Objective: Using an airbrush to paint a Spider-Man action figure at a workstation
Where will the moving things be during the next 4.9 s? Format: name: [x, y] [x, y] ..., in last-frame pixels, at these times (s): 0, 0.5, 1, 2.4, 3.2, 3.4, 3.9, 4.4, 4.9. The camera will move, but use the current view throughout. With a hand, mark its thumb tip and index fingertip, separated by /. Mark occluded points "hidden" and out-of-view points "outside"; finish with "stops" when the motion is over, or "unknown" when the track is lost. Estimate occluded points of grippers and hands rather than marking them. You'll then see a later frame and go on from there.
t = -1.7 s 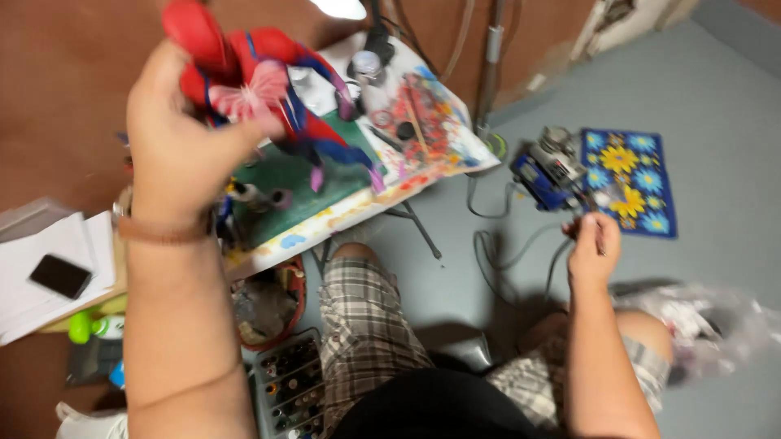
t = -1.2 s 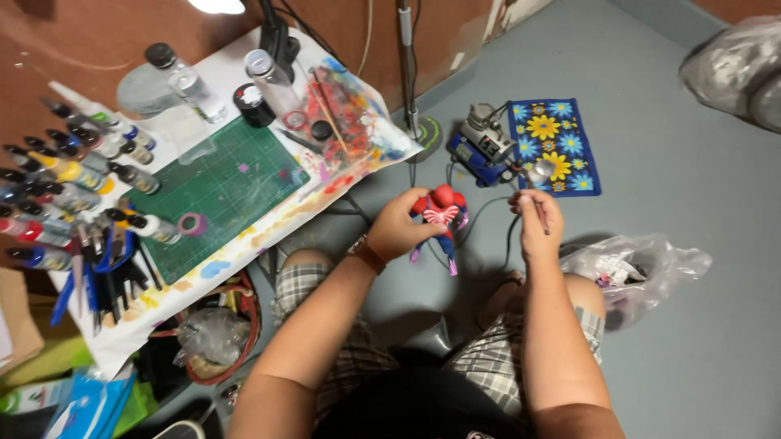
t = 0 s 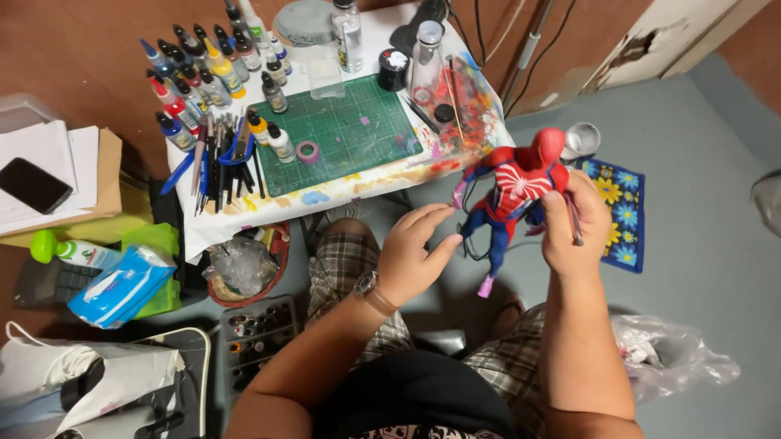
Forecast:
Spider-Man action figure: [510, 201] [424, 163] [375, 102] [395, 99] [390, 98] [393, 101] [398, 102] stops
airbrush with clear paint cup: [570, 201] [477, 153] [542, 161] [518, 157] [531, 162] [533, 162] [500, 155] [499, 149] [500, 148]
left hand: [457, 235]/[451, 212] [405, 198]/[396, 177] [362, 147]/[374, 133] [380, 142]/[389, 129] [378, 139]/[390, 131] [379, 141]/[390, 130] [390, 146]/[395, 133] [393, 147]/[395, 135] [396, 145]/[399, 136]
right hand: [547, 189]/[544, 179] [453, 145]/[450, 138] [529, 157]/[541, 138] [506, 151]/[515, 136] [522, 160]/[530, 146] [522, 157]/[530, 144] [490, 151]/[496, 136] [492, 145]/[498, 130] [489, 142]/[493, 129]

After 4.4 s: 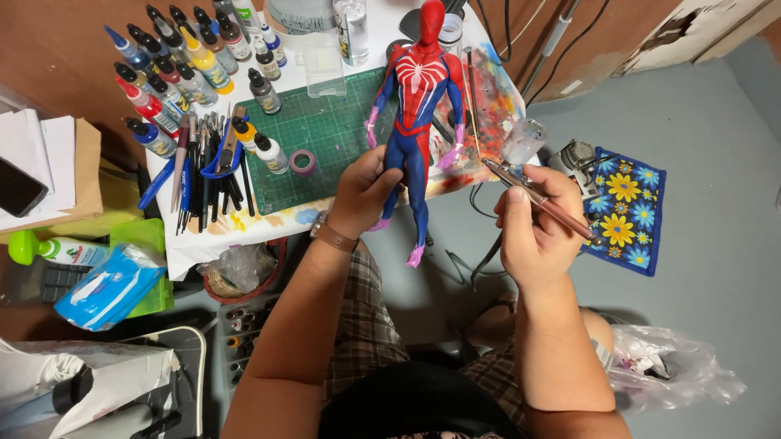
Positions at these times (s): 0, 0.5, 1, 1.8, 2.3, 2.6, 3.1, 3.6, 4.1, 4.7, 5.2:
left hand: [402, 170]/[404, 154] [405, 172]/[409, 158] [416, 173]/[412, 161] [413, 177]/[410, 156] [415, 177]/[411, 159] [416, 177]/[413, 161] [419, 176]/[412, 165] [416, 177]/[412, 163] [418, 177]/[411, 166] stops
right hand: [522, 189]/[532, 172] [518, 185]/[526, 170] [511, 185]/[519, 171] [512, 177]/[518, 162] [512, 177]/[518, 162] [512, 177]/[518, 162] [513, 175]/[520, 161] [509, 178]/[517, 163] stops

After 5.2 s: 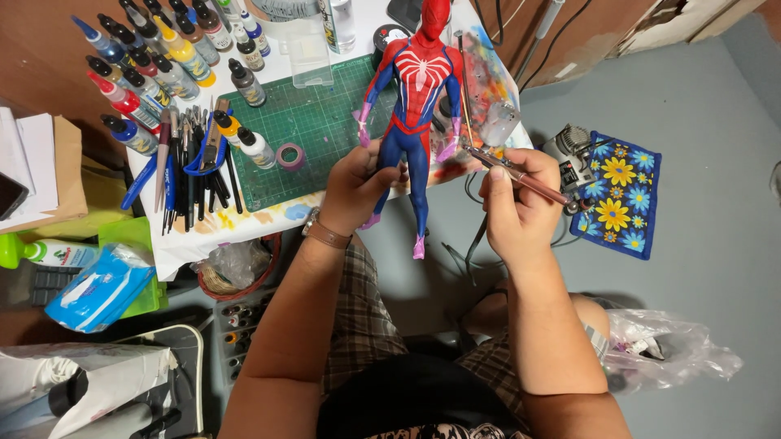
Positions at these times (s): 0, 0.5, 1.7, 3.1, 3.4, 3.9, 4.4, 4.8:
left hand: [409, 170]/[401, 162] [409, 169]/[397, 165] [413, 169]/[392, 176] [407, 170]/[394, 169] [405, 169]/[394, 170] [407, 169]/[397, 168] [409, 168]/[397, 166] [407, 167]/[392, 170]

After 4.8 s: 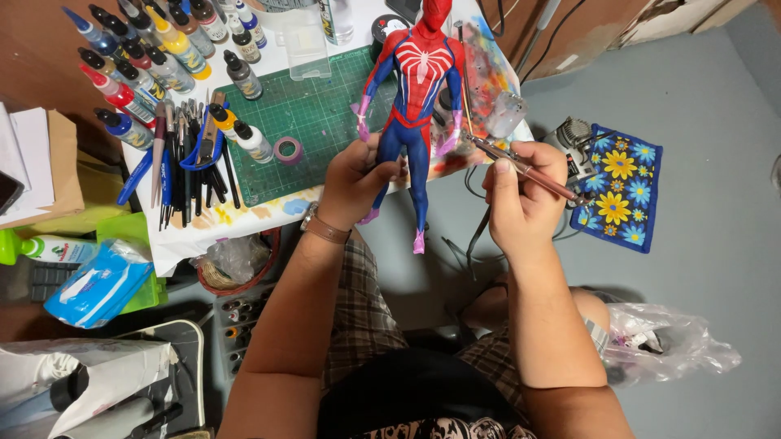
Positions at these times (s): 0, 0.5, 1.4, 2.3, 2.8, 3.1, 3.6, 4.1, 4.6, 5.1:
left hand: [407, 161]/[391, 164] [404, 160]/[389, 164] [404, 162]/[400, 149] [403, 163]/[401, 141] [402, 162]/[401, 141] [402, 164]/[401, 145] [402, 164]/[399, 144] [392, 162]/[395, 140] stops

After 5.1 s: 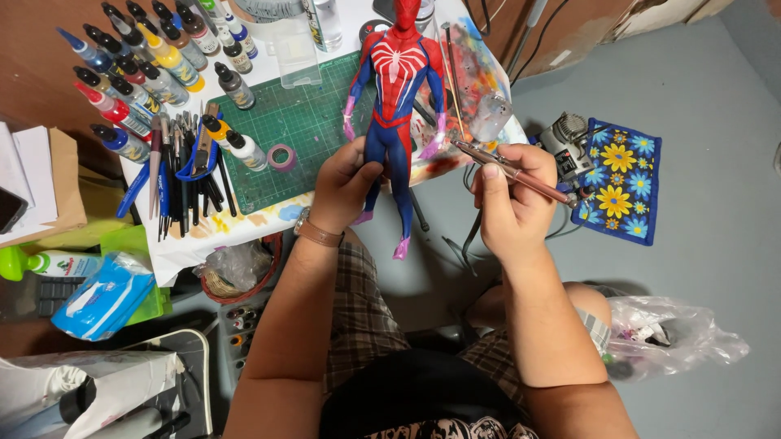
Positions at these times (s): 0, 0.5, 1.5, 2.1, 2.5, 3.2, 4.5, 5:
Spider-Man action figure: [390, 113] [392, 114] [387, 117] [453, 202] [453, 211] [450, 221] [453, 213] [456, 195]
airbrush with clear paint cup: [509, 171] [510, 172] [539, 213] [613, 272] [612, 272] [614, 273] [565, 301] [567, 275]
left hand: [384, 164]/[385, 143] [383, 166]/[386, 143] [375, 170]/[379, 148] [440, 254]/[438, 223] [436, 262]/[435, 233] [439, 257]/[446, 228] [434, 241]/[450, 235] [434, 225]/[449, 218]
right hand: [495, 166]/[505, 153] [498, 168]/[507, 154] [522, 206]/[539, 201] [605, 264]/[617, 265] [601, 265]/[616, 264] [603, 267]/[617, 265] [544, 292]/[555, 275] [550, 270]/[558, 253]

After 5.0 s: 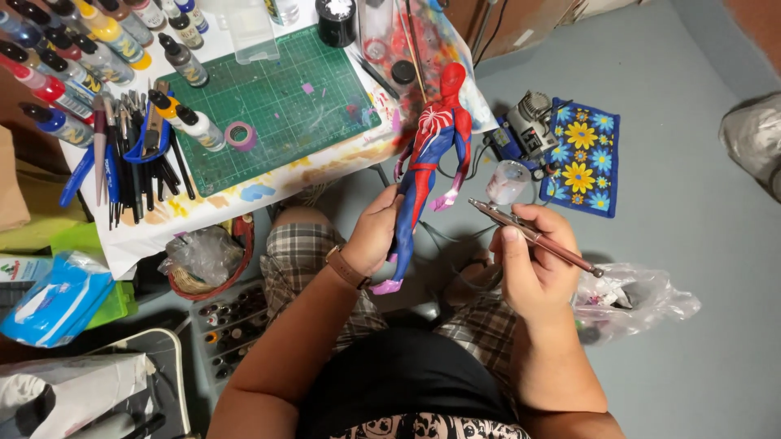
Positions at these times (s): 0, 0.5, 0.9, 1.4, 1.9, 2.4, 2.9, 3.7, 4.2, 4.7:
Spider-Man action figure: [422, 168] [420, 162] [420, 164] [419, 164] [418, 165] [417, 163] [409, 161] [422, 176] [455, 208] [457, 214]
airbrush with clear paint cup: [527, 233] [524, 226] [522, 226] [523, 226] [527, 230] [526, 231] [554, 239] [581, 233] [529, 223] [528, 221]
left hand: [402, 199]/[417, 192] [401, 194]/[416, 188] [400, 195]/[415, 190] [400, 194]/[415, 190] [389, 194]/[404, 185] [388, 196]/[397, 181] [401, 197]/[411, 186] [399, 202]/[413, 191] [427, 229]/[443, 213] [433, 233]/[449, 220]
right hand: [511, 229]/[519, 212] [509, 223]/[519, 208] [508, 224]/[518, 209] [508, 223]/[520, 208] [509, 225]/[521, 206] [509, 225]/[517, 208] [540, 231]/[552, 215] [571, 226]/[583, 225] [474, 235]/[521, 209] [479, 222]/[517, 202]

